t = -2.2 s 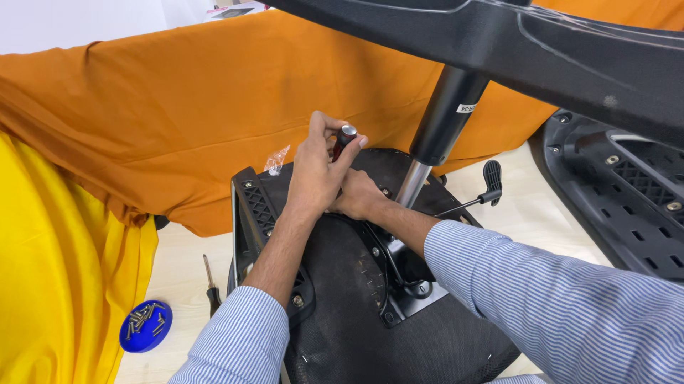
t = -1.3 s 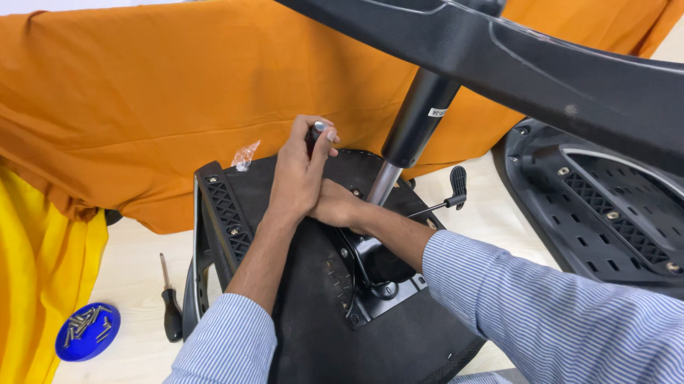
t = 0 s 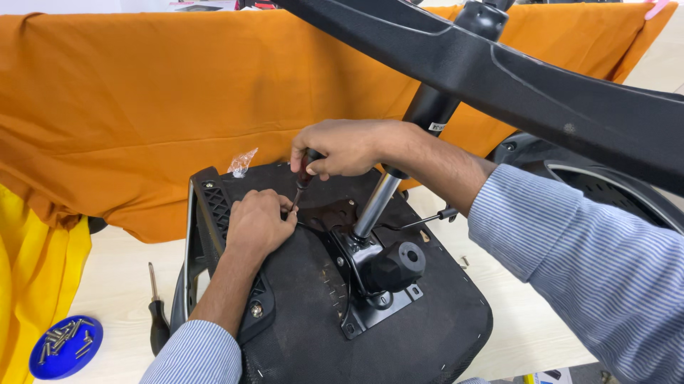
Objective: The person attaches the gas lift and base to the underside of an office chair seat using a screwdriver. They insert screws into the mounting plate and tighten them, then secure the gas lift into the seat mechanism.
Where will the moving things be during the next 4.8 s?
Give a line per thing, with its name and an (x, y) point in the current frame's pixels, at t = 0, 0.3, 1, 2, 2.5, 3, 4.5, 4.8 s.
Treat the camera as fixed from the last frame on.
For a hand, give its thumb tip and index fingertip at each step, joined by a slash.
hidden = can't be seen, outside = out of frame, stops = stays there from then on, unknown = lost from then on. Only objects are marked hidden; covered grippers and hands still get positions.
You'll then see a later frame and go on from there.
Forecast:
right hand: (313, 169)/(301, 167) (329, 162)/(301, 161) (304, 169)/(289, 169) (309, 173)/(303, 169) (305, 167)/(306, 164) (310, 171)/(299, 169) (305, 170)/(295, 153) (313, 173)/(297, 166)

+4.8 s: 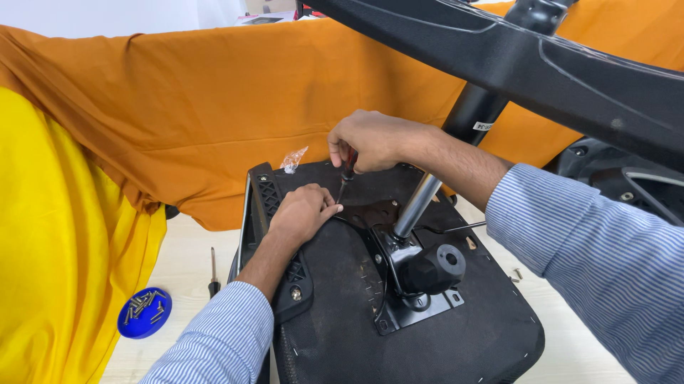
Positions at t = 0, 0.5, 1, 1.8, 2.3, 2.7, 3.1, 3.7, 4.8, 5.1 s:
red and black screwdriver: (347, 172) (357, 172) (342, 165) (343, 167) (351, 167) (340, 162) (345, 153) (347, 158) (335, 160) (333, 165)
left hand: (341, 210)/(327, 208) (332, 209)/(334, 203) (337, 207)/(326, 202) (338, 207)/(324, 206) (337, 207)/(332, 201) (335, 204)/(335, 197) (338, 192)/(339, 183) (337, 194)/(338, 179) (315, 176)/(319, 186) (317, 182)/(318, 194)
right hand: (358, 167)/(343, 161) (354, 154)/(351, 143) (344, 164)/(340, 151) (349, 166)/(339, 151) (346, 140)/(358, 145) (337, 163)/(335, 141) (333, 149)/(333, 123) (344, 152)/(352, 123) (325, 206)/(331, 205) (331, 204)/(333, 203)

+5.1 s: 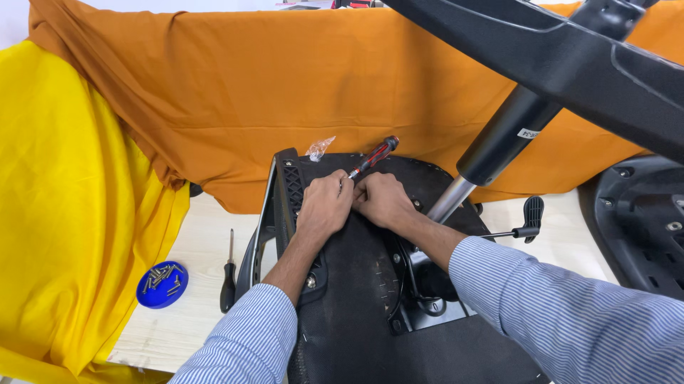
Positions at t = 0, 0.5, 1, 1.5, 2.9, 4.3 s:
red and black screwdriver: (366, 163) (369, 168) (370, 166) (370, 172) (366, 167) (400, 193)
left hand: (347, 178)/(346, 190) (348, 179)/(347, 190) (350, 179)/(350, 193) (350, 182)/(350, 195) (346, 178)/(348, 190) (376, 207)/(370, 198)
right hand: (358, 201)/(359, 201) (353, 201)/(360, 200) (359, 206)/(360, 198) (356, 203)/(362, 205) (373, 200)/(361, 193) (393, 184)/(370, 191)

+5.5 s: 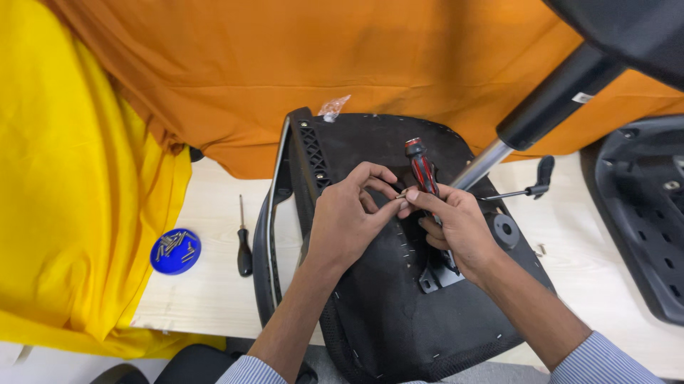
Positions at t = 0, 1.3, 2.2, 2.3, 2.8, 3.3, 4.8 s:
red and black screwdriver: (427, 192) (575, 273) (569, 218) (568, 208) (562, 214) (586, 179) (516, 170)
chair base with gas lift and mounting plate: (562, 94) (533, 102) (506, 81) (508, 81) (499, 78) (541, 93) (519, 92)
small metal screw: (402, 195) (577, 273) (628, 265) (635, 264) (681, 256) stops
left hand: (400, 204)/(388, 181) (500, 251)/(476, 215) (461, 239)/(453, 195) (460, 233)/(451, 194) (440, 233)/(439, 196) (462, 233)/(442, 184) (471, 196)/(436, 153)
right hand: (416, 192)/(408, 202) (558, 273)/(559, 272) (568, 200)/(550, 206) (561, 192)/(545, 199) (553, 201)/(536, 207) (602, 155)/(568, 183) (523, 166)/(526, 164)

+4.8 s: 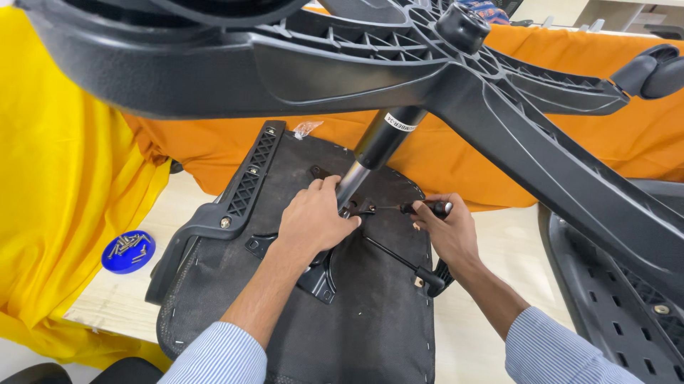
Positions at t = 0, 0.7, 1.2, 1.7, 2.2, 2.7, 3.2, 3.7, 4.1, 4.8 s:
red and black screwdriver: (415, 208) (393, 184) (393, 182) (394, 178) (395, 178) (395, 179) (394, 192) (400, 191) (394, 182) (397, 180)
chair base with gas lift and mounting plate: (391, 130) (391, 127) (391, 128) (394, 140) (376, 140) (393, 128) (392, 121) (378, 119) (381, 119) (384, 121)
left hand: (356, 223)/(333, 180) (357, 191)/(344, 176) (357, 191)/(347, 186) (366, 191)/(354, 189) (381, 186)/(366, 185) (380, 195)/(353, 199) (376, 194)/(352, 195) (355, 192)/(350, 180) (350, 190)/(349, 184) (353, 187)/(355, 181)
right hand: (418, 204)/(427, 204) (392, 179)/(407, 186) (393, 175)/(397, 167) (394, 183)/(398, 175) (392, 157)/(405, 175) (398, 178)/(398, 173) (395, 181)/(399, 176) (405, 190)/(409, 177) (395, 178)/(395, 164) (398, 173)/(398, 172)

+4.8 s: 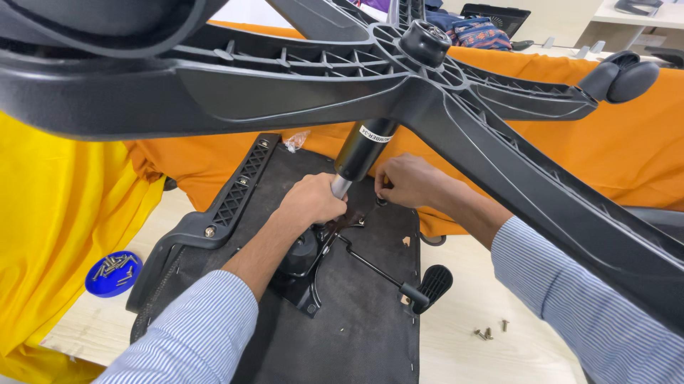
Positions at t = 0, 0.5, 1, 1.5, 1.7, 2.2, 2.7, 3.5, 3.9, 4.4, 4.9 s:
chair base with gas lift and mounting plate: (368, 142) (388, 146) (395, 143) (369, 135) (362, 125) (361, 132) (360, 133) (362, 123) (367, 120) (366, 130) (382, 141)
left hand: (337, 207)/(340, 201) (359, 210)/(355, 201) (371, 199)/(364, 190) (369, 167)/(361, 165) (367, 168)/(353, 172) (362, 178)/(351, 176) (370, 177)/(358, 174) (372, 142)/(350, 108) (375, 143)/(356, 109) (376, 147)/(356, 133) (388, 164)/(373, 142)
right hand: (383, 193)/(383, 192) (385, 196)/(385, 193) (385, 196)/(387, 192) (388, 195)/(390, 195) (387, 201)/(390, 198) (376, 202)/(374, 188) (372, 193)/(373, 187) (379, 200)/(379, 193) (377, 194)/(381, 187) (379, 194)/(382, 187) (372, 192)/(372, 181)

